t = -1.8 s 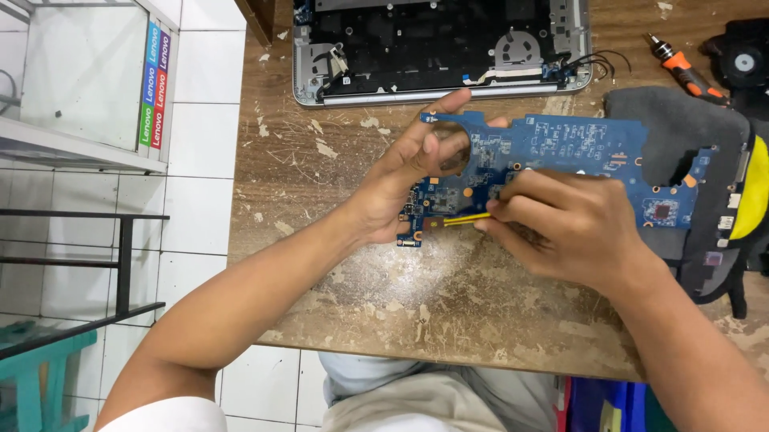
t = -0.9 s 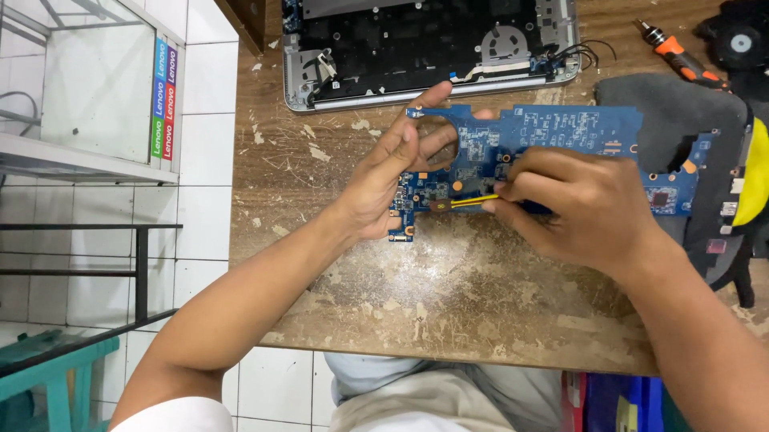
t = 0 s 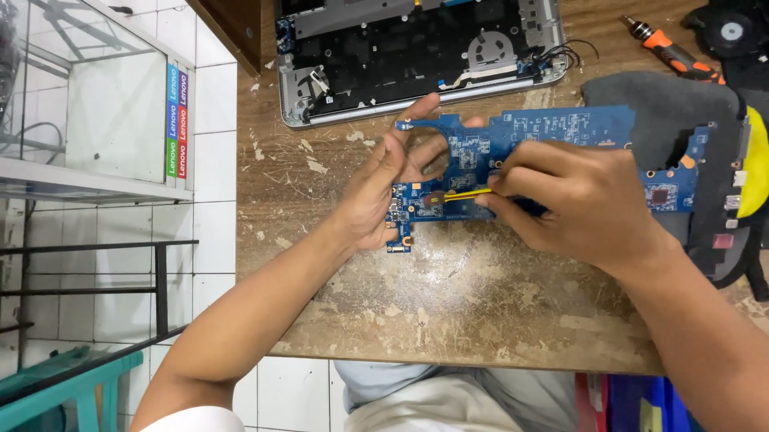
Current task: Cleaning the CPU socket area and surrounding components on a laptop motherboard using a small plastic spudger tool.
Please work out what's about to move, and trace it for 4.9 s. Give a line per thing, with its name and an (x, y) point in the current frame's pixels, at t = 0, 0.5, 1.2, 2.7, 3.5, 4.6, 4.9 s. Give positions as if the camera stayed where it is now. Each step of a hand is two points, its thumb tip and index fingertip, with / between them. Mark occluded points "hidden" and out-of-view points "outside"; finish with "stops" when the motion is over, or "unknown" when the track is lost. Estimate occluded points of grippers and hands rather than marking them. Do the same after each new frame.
blue laptop motherboard: (554, 161) (552, 160) (550, 158) (548, 162) (542, 158) (536, 161) (537, 162)
small yellow-handled cleaning tool: (475, 192) (460, 193) (467, 202) (460, 194) (469, 191) (452, 202) (453, 202)
left hand: (392, 135)/(440, 99) (389, 132)/(436, 98) (389, 138)/(435, 95) (389, 153)/(441, 97) (378, 150)/(435, 94) (373, 161)/(438, 94) (377, 158)/(438, 90)
right hand: (480, 191)/(506, 196) (465, 195)/(488, 199) (473, 199)/(501, 204) (466, 187)/(491, 196) (477, 192)/(498, 198) (460, 195)/(484, 205) (459, 193)/(483, 203)

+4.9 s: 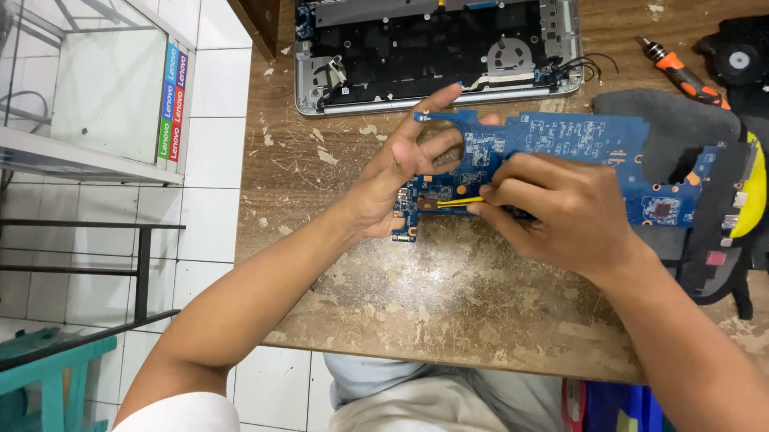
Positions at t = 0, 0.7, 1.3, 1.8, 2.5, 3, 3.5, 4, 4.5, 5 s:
blue laptop motherboard: (559, 166) (559, 167) (558, 169) (554, 169) (544, 168) (536, 165) (544, 167) stops
small yellow-handled cleaning tool: (466, 200) (470, 185) (465, 189) (467, 185) (470, 179) (470, 176) (488, 188) (490, 174) (480, 179) (468, 182)
left hand: (403, 148)/(461, 88) (412, 146)/(461, 84) (423, 146)/(461, 84) (426, 148)/(461, 85) (410, 144)/(462, 91) (384, 130)/(461, 89) (383, 133)/(462, 90) (388, 138)/(461, 88) stops
right hand: (473, 192)/(496, 204) (476, 181)/(497, 188) (473, 186)/(493, 189) (472, 181)/(495, 187) (475, 177)/(498, 183) (479, 176)/(498, 181) (494, 188)/(513, 190) (496, 172)/(515, 181) (486, 176)/(504, 182) (474, 181)/(492, 185)

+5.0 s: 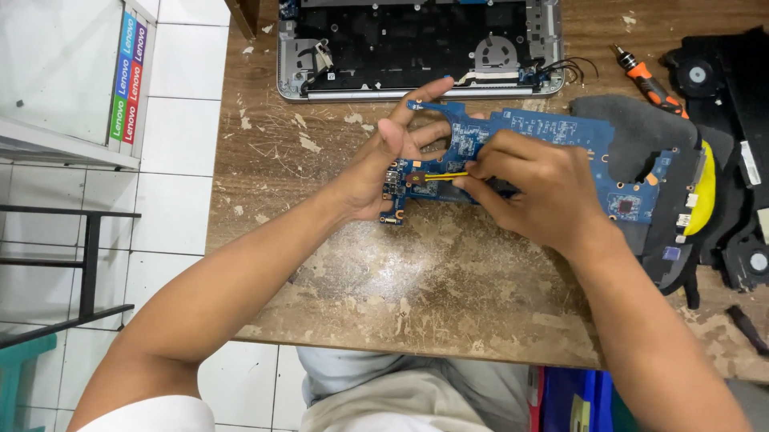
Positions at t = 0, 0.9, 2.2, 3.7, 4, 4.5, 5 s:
small yellow-handled cleaning tool: (454, 175) (472, 175) (471, 174) (481, 170) (480, 173) (471, 172) (469, 174)
left hand: (387, 129)/(454, 85) (380, 129)/(455, 80) (379, 129)/(459, 79) (362, 120)/(454, 70) (360, 123)/(453, 72) (372, 132)/(456, 80) (379, 140)/(463, 88)
right hand: (460, 175)/(477, 179) (477, 173)/(494, 180) (475, 173)/(495, 179) (485, 167)/(507, 175) (484, 170)/(507, 178) (479, 168)/(501, 178) (476, 172)/(498, 179)

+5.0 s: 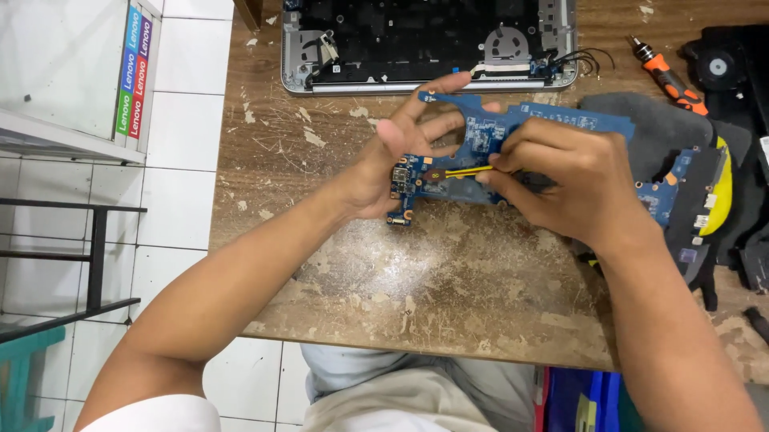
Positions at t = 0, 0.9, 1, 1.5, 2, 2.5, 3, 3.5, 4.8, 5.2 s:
small yellow-handled cleaning tool: (475, 170) (467, 168) (462, 187) (469, 184) (472, 181) (479, 181) (476, 185) (468, 181) (470, 171) (483, 186)
left hand: (382, 134)/(469, 81) (378, 131)/(464, 79) (377, 133)/(465, 79) (373, 131)/(462, 79) (377, 128)/(468, 78) (366, 120)/(459, 72) (367, 120)/(461, 77) (379, 125)/(466, 83) (384, 124)/(467, 81) (370, 121)/(458, 77)
right hand: (482, 168)/(504, 175) (473, 168)/(493, 178) (468, 181)/(489, 188) (475, 178)/(497, 188) (478, 178)/(500, 186) (485, 177)/(506, 185) (477, 181)/(500, 188) (474, 174)/(495, 180) (479, 168)/(499, 177) (488, 178)/(510, 186)

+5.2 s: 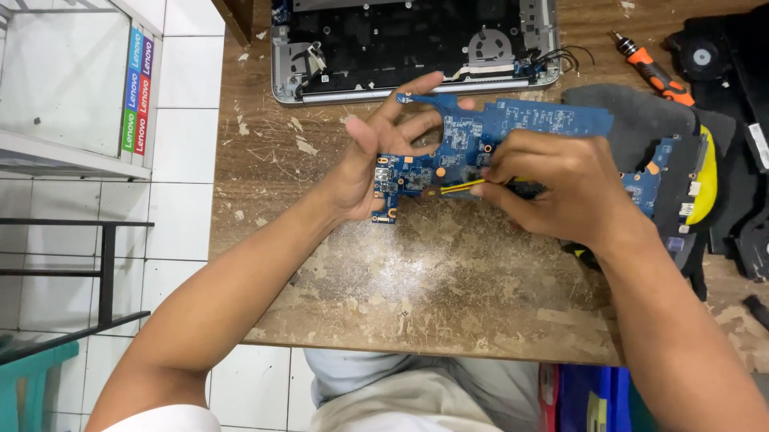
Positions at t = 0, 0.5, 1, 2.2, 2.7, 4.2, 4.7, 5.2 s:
blue laptop motherboard: (529, 157) (527, 155) (526, 154) (523, 159) (519, 153) (572, 140) stops
small yellow-handled cleaning tool: (470, 185) (464, 184) (462, 170) (472, 164) (431, 169) (495, 157) (475, 165) (461, 167)
left hand: (351, 126)/(440, 79) (354, 128)/(438, 80) (360, 129)/(438, 80) (358, 94)/(442, 83) (342, 90)/(442, 83) (437, 71)/(495, 67) (430, 63)/(494, 69) (427, 62)/(495, 73)
right hand: (475, 177)/(496, 184) (468, 179)/(488, 186) (464, 170)/(485, 178) (477, 167)/(495, 166) (436, 170)/(453, 173) (501, 161)/(518, 155) (479, 164)/(496, 169) (467, 168)/(485, 173)

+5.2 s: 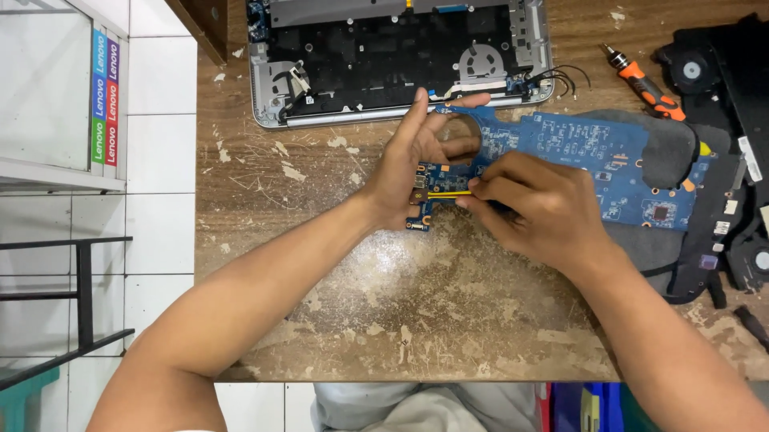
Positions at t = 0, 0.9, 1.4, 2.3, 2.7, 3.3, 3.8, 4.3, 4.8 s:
blue laptop motherboard: (567, 168) (576, 164) (576, 151) (566, 150) (570, 152) (577, 153) (579, 152) (582, 155) (586, 157)
small yellow-handled cleaning tool: (458, 193) (476, 181) (475, 181) (462, 184) (476, 200) (476, 175) (479, 176) (467, 174) (484, 174)
left hand: (419, 89)/(488, 96) (409, 90)/(474, 142) (421, 94)/(484, 132) (411, 92)/(481, 133) (414, 93)/(483, 137) (421, 98)/(483, 139) (422, 97)/(486, 139) (425, 99)/(498, 140) (425, 98)/(502, 139)
right hand: (464, 194)/(483, 199) (479, 178)/(492, 182) (480, 183)/(498, 182) (466, 190)/(482, 190) (484, 197)/(501, 199) (485, 171)/(500, 179) (487, 179)/(501, 184) (474, 175)/(489, 180) (493, 177)/(507, 177)

